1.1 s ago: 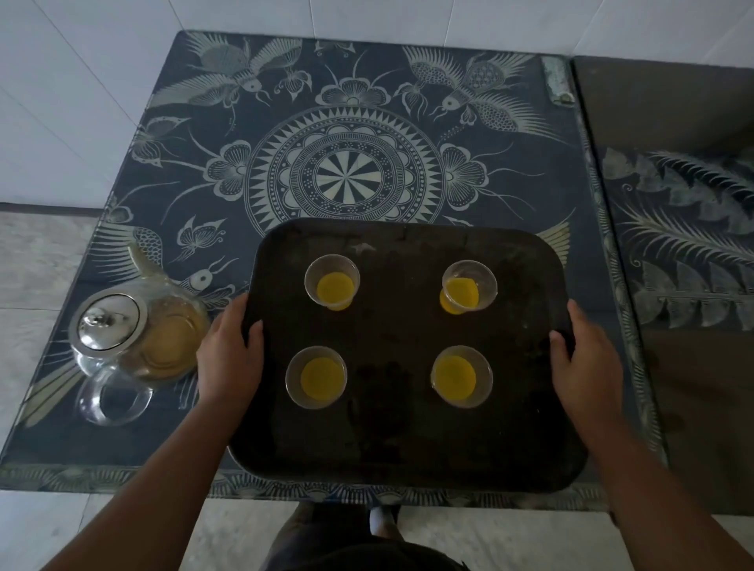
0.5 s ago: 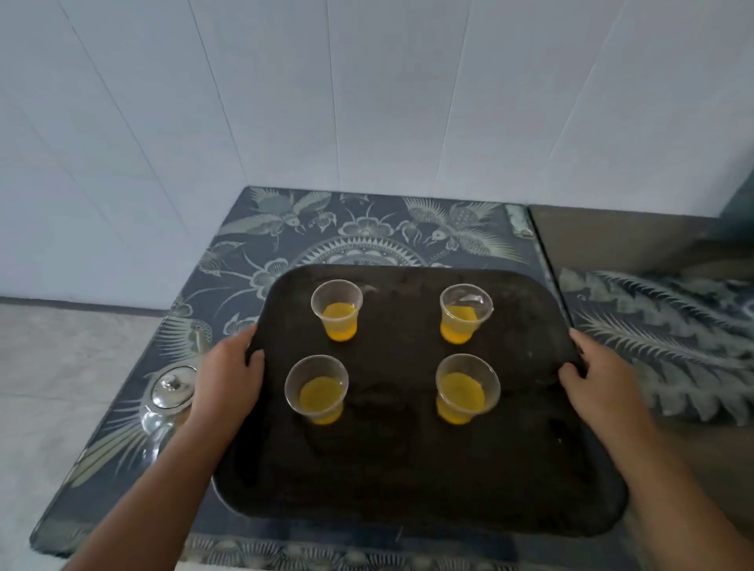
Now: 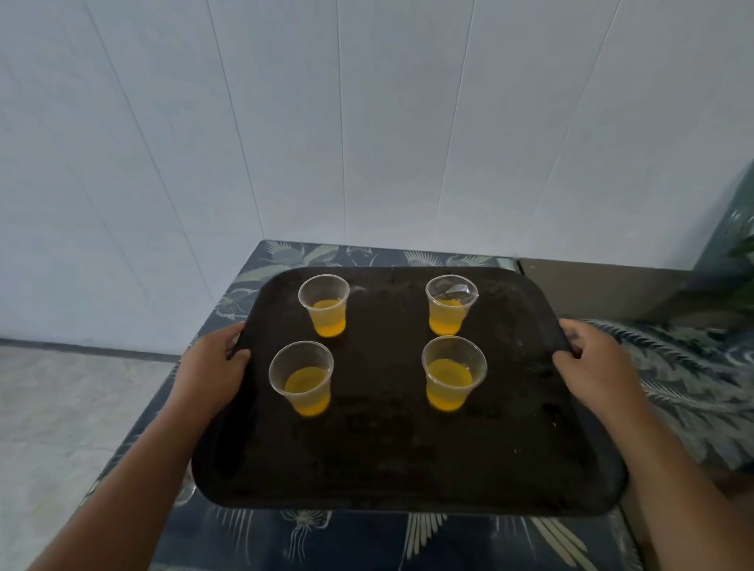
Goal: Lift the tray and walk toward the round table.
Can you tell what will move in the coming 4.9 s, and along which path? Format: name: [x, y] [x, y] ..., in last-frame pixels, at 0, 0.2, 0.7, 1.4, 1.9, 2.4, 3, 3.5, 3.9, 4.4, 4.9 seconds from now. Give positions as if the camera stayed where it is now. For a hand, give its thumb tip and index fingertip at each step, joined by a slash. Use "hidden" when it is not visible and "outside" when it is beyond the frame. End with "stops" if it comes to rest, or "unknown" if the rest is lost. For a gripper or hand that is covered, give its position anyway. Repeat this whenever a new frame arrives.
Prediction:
black serving tray with four cups: [404, 379] [405, 382] [346, 399] [76, 541] outside hidden hidden hidden hidden hidden hidden
left hand: [244, 352]/[256, 322] [243, 350]/[250, 318] [151, 405]/[158, 377] outside unknown
right hand: [559, 355]/[549, 325] [560, 358]/[552, 326] [489, 338]/[484, 313] [265, 374]/[255, 342] outside outside unknown

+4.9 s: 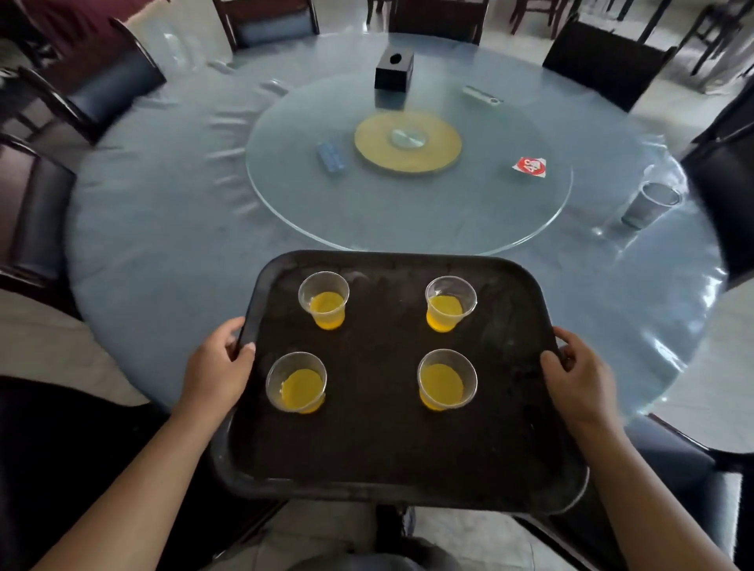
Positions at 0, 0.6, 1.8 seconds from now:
black serving tray with four cups: [398, 374] [396, 359] [395, 356]
left hand: [251, 344]/[243, 323] [270, 338]/[267, 324] [275, 345]/[270, 328]
right hand: [547, 354]/[544, 327] [513, 346]/[517, 328] [507, 348]/[512, 330]

